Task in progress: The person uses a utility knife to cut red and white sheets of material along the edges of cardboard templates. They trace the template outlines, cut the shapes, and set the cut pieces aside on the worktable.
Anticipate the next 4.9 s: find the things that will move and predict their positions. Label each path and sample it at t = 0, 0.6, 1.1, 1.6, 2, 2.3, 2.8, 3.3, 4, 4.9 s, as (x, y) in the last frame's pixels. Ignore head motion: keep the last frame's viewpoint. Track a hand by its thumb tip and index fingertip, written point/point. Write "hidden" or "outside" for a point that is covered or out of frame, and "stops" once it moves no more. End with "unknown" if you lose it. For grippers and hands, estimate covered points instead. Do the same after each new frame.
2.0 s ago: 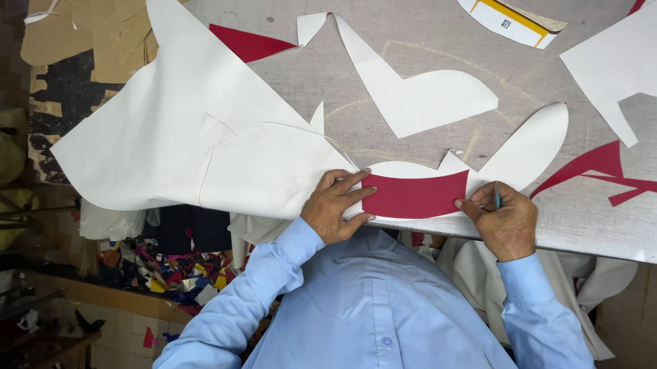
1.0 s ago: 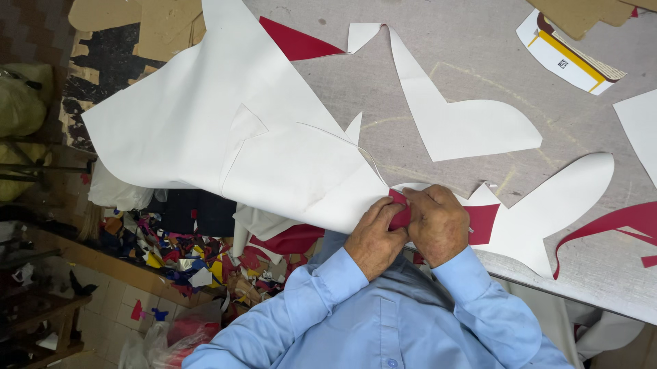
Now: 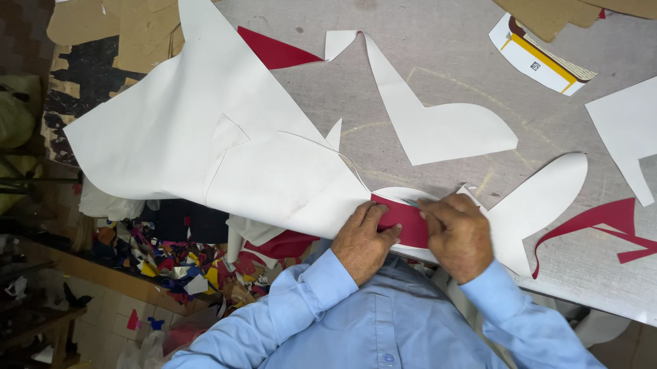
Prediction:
teal utility knife: (431, 209) (425, 213) (462, 215) (494, 210) (530, 209) (482, 222) (485, 222) (481, 225) (466, 256) (354, 228)
left hand: (394, 241)/(396, 226) (391, 241)/(390, 235) (416, 247)/(432, 230) (420, 241)/(453, 217) (423, 236)/(467, 215) (428, 244)/(471, 214) (431, 241)/(469, 215) (429, 235)/(469, 212) (428, 224)/(466, 206) (373, 211)/(406, 227)
right hand: (424, 210)/(419, 200) (408, 214)/(397, 200) (453, 218)/(435, 203) (500, 216)/(480, 204) (544, 218)/(533, 202) (474, 233)/(488, 216) (476, 232)/(490, 214) (474, 232)/(488, 213) (451, 265)/(469, 245) (349, 224)/(358, 207)

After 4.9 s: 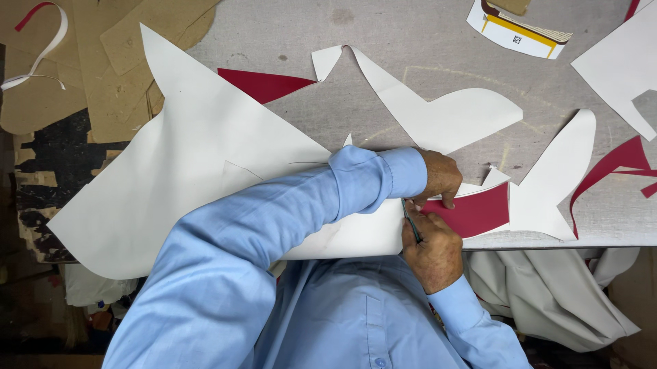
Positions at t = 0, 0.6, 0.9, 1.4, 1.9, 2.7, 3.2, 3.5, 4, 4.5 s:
curved red panel: (467, 213) (467, 213) (467, 213) (467, 213) (467, 213) (473, 207) outside (483, 180) outside outside
teal utility knife: (413, 225) (422, 276) (474, 255) (473, 229) (526, 219) (552, 195) outside (550, 157) outside (637, 133)
fish-shaped white offcut: (552, 179) (552, 179) (552, 179) (552, 179) (552, 179) (623, 137) (641, 123) (641, 123) (641, 123) (625, 136)
left hand: (417, 205)/(452, 210) (442, 207)/(437, 208) (442, 212)/(442, 206) (443, 208)/(446, 204) (443, 208)/(449, 203) (428, 212)/(463, 181) (459, 233)/(472, 168) (484, 206)/(486, 177) (456, 163)/(453, 119) (380, 100)/(378, 73)
right hand: (406, 223)/(410, 204) (412, 269)/(415, 249) (456, 252)/(440, 234) (457, 236)/(441, 224) (512, 231)/(488, 220) (523, 198)/(545, 173) (604, 181)/(615, 168) (507, 174)/(509, 139) outside (610, 123)/(642, 125)

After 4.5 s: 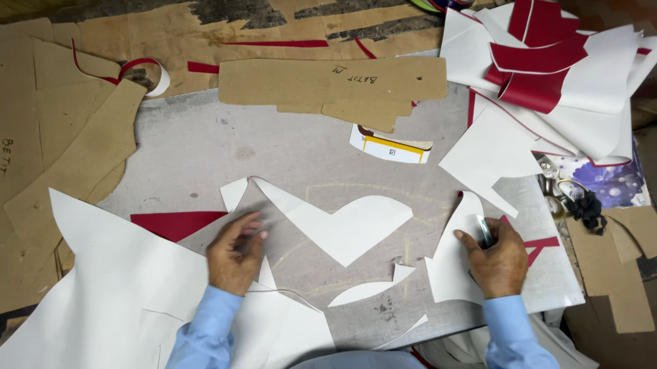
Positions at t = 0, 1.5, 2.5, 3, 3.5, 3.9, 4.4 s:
teal utility knife: (485, 232) (446, 252) (135, 143) (355, 186) (411, 195) (390, 200) (523, 117)
small curved printed card template: (391, 147) (391, 147) (131, 142) (83, 152) stops
fish-shaped white offcut: (455, 256) (364, 239) (312, 232) (325, 226) (333, 206) (333, 209) (456, 147)
swan-shaped white offcut with red tip: (341, 228) (341, 228) (341, 228) (341, 228) (341, 228) (337, 237) (401, 160)
red offcut with long thin tail: hidden (381, 274) (368, 272) (360, 271) (360, 271) (366, 268) (391, 260)
notched white offcut: (491, 156) (491, 156) (491, 156) (491, 156) (491, 156) (491, 156) (479, 168)
left hand: (270, 236)/(263, 214) (309, 238)/(310, 234) (315, 225)/(305, 213) (301, 226)/(290, 211) (296, 217)/(265, 192) (305, 220)/(276, 185) (299, 216)/(273, 179)
right hand: (463, 226)/(486, 223) (415, 239)/(422, 237) (161, 139)/(155, 133) (334, 201)/(344, 177) (388, 204)/(393, 200) (372, 215)/(388, 195) (486, 134)/(504, 125)

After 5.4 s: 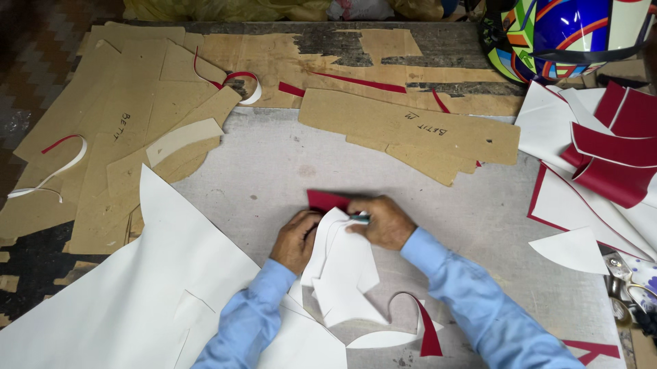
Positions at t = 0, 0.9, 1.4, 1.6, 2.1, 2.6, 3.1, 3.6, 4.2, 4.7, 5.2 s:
large white sheet with red backing: (159, 302) (194, 297) (271, 322) (366, 276) (376, 268) (378, 289) (380, 300) (374, 308) (360, 302) (354, 278) (354, 278)
teal utility knife: (360, 218) (467, 171) stops
fish-shaped white offcut: (339, 272) (440, 90) stops
swan-shaped white offcut with red tip: (354, 261) (469, 88) stops
red offcut with long thin tail: (429, 336) (338, 132) stops
left hand: (313, 231)/(320, 217) (190, 241)/(151, 217) (186, 197)/(177, 201) (267, 124)/(240, 109) (241, 240)/(214, 216) (228, 271)/(216, 264) (222, 327)/(202, 313) (217, 332)/(209, 324) (221, 346)/(211, 336) (300, 320)/(273, 288) (300, 319)/(270, 289)
right hand: (351, 226)/(353, 209) (351, 338)/(349, 292) (433, 342)/(425, 339) (534, 239)/(539, 237) outside/(513, 357) (529, 328)/(533, 319) (554, 346)/(565, 340) outside outside/(413, 352) (423, 150)/(421, 109) (473, 112)/(443, 105)

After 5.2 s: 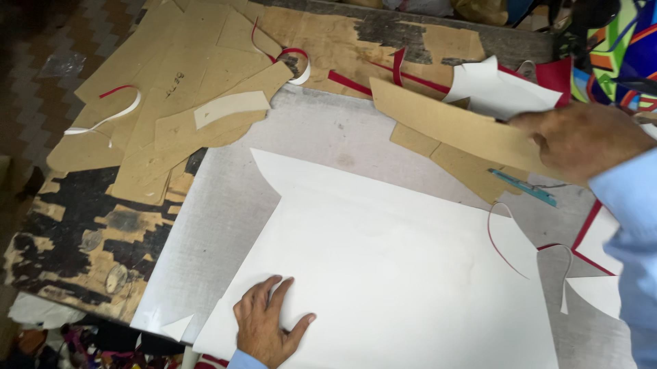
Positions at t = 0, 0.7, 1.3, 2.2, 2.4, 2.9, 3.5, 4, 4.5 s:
large white sheet with red backing: (385, 279) (385, 279) (397, 325) (280, 271) (247, 323) (274, 331) (366, 347) (364, 363) (364, 363)
long cardboard template marked BETIT M: (467, 131) (411, 249) (493, 231) (493, 231) (493, 231) (493, 231) (493, 231) (471, 188) (396, 320)
left hand: (311, 316)/(287, 278) (304, 235)/(289, 203) (348, 206)/(343, 170) (206, 368)/(216, 358) outside outside (309, 327)/(287, 269) (308, 332)/(286, 272) (280, 320)/(254, 244)
right hand: (551, 142)/(516, 127) (436, 272)/(413, 247) (529, 366)/(584, 362) (398, 321)/(428, 285) outside/(443, 337) (431, 312)/(436, 292) (549, 331)/(569, 319) (549, 239)/(541, 204) (463, 367)/(462, 337)

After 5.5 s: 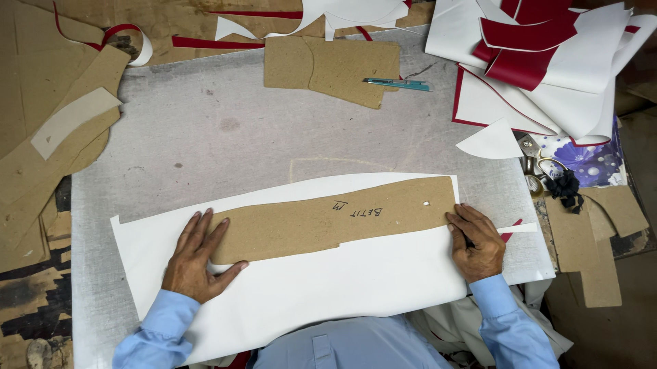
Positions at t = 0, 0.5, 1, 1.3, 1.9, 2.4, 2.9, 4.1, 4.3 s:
teal utility knife: (398, 84) (398, 84) (398, 84) (398, 84) (417, 250) (467, 255) (471, 247) (470, 236) (417, 257)
long cardboard template marked BETIT M: (333, 218) (328, 218) (325, 226) (326, 231) (315, 231) (329, 230) (325, 243) (331, 229) (317, 237)
left hand: (246, 267)/(226, 223) (241, 264)/(219, 222) (238, 268)/(217, 226) (234, 273)/(207, 227) (231, 272)/(203, 227) (232, 263)/(206, 220) (399, 244)/(407, 219) (342, 240)/(342, 219) (239, 278)/(213, 251)
right hand: (452, 225)/(451, 213) (452, 223)/(451, 215) (452, 219)/(448, 209) (403, 111)/(396, 92) (437, 228)/(440, 213) (453, 236)/(456, 224) (446, 249)/(443, 236) (449, 239)/(459, 218) (420, 238)/(432, 221)

